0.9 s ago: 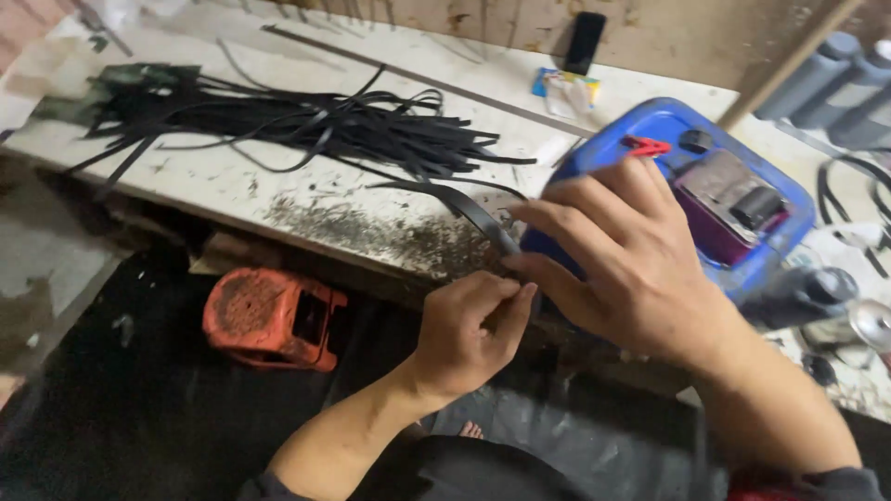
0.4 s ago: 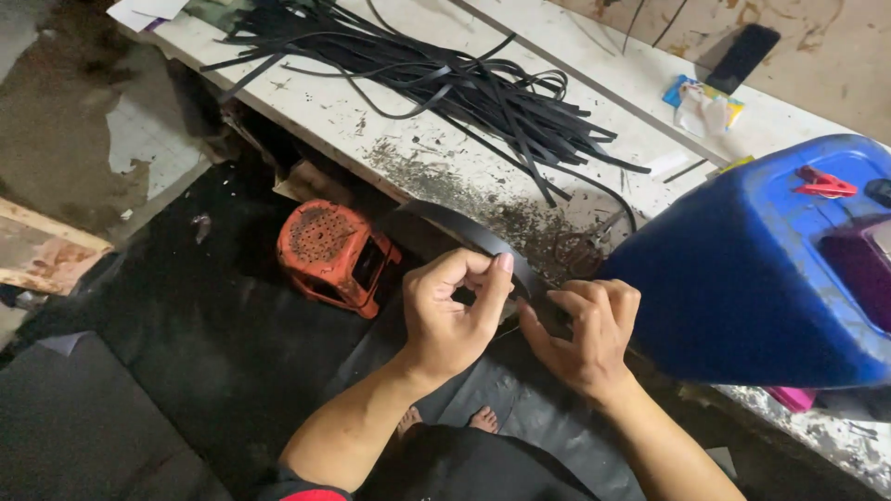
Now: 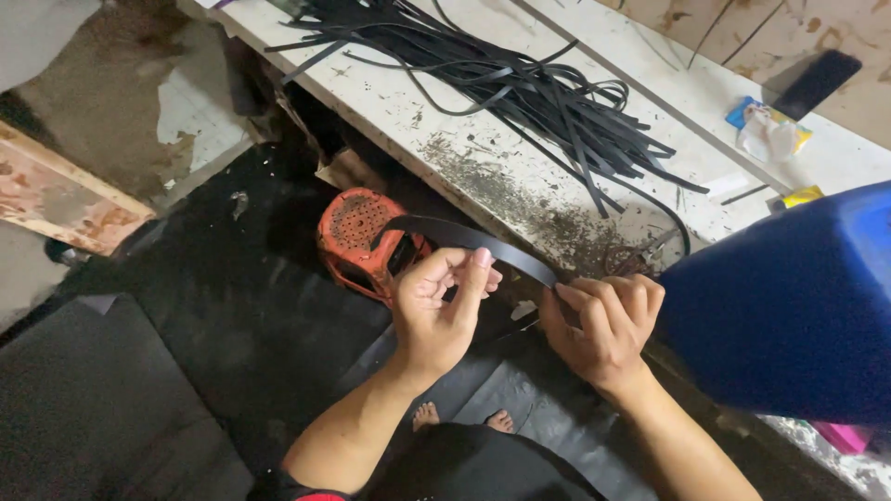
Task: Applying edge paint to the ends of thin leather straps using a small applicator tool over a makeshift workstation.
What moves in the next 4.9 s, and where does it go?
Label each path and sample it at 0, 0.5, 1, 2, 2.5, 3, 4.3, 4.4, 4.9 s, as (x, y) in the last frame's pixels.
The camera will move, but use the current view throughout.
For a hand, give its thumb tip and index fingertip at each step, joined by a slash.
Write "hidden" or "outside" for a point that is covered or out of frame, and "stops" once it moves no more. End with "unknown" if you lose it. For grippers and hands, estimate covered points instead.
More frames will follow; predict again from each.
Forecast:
black leather strap: (466, 238) (390, 277) (353, 303) (319, 317) (316, 313) (324, 310) (360, 299) (358, 300) (372, 296)
small white paint applicator: (588, 297) (494, 313) (457, 314) hidden hidden hidden (420, 321) (419, 312) (424, 312)
left hand: (488, 255)/(496, 273) (398, 286)/(408, 297) (352, 311)/(368, 327) (346, 315)/(365, 336) (331, 317)/(347, 333) (329, 316)/(343, 319) (360, 307)/(374, 316) (352, 309)/(366, 319) (383, 300)/(394, 317)
right hand: (544, 291)/(558, 293) (474, 295)/(486, 294) (441, 288)/(454, 298) (377, 306)/(389, 303) (385, 296)/(394, 296) (390, 301)/(397, 293) (412, 289)/(427, 292) (418, 283)/(431, 285) (407, 292)/(414, 290)

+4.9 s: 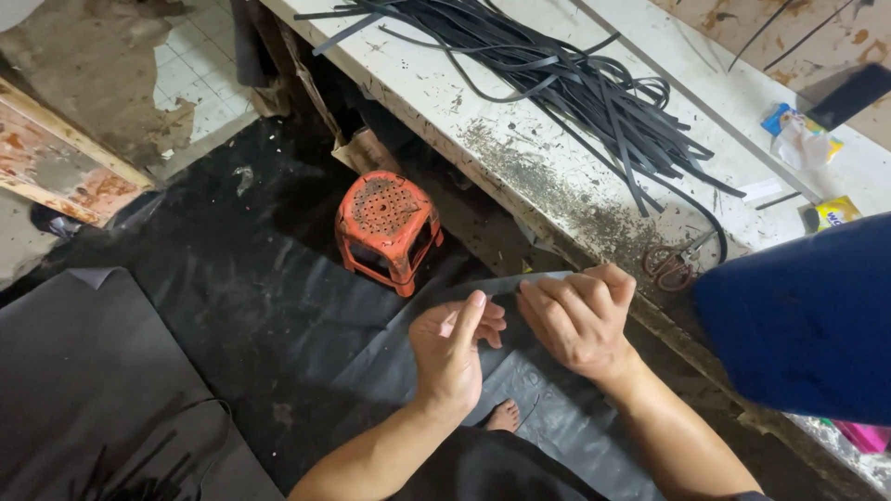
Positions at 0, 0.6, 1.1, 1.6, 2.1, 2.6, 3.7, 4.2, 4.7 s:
black leather strap: (468, 289) (488, 282) (487, 287) (485, 281) (487, 267) (487, 225) (504, 191) (507, 190) (521, 196)
small white paint applicator: (535, 310) (541, 311) (535, 313) (517, 323) hidden hidden (572, 271) (561, 257) (565, 243)
left hand: (480, 294)/(491, 312) (477, 292)/(486, 302) (477, 299)/(491, 307) (488, 293)/(474, 289) (476, 273)/(473, 274) (476, 234)/(478, 230) (501, 204)/(496, 208) (503, 201)/(498, 205) (512, 206)/(507, 206)
right hand: (516, 288)/(528, 287) (557, 302)/(567, 307) (543, 282)/(542, 296) (503, 279)/(511, 299) (486, 272)/(494, 277) (496, 236)/(502, 240) (525, 205)/(526, 211) (536, 206)/(537, 211) (566, 214)/(564, 224)

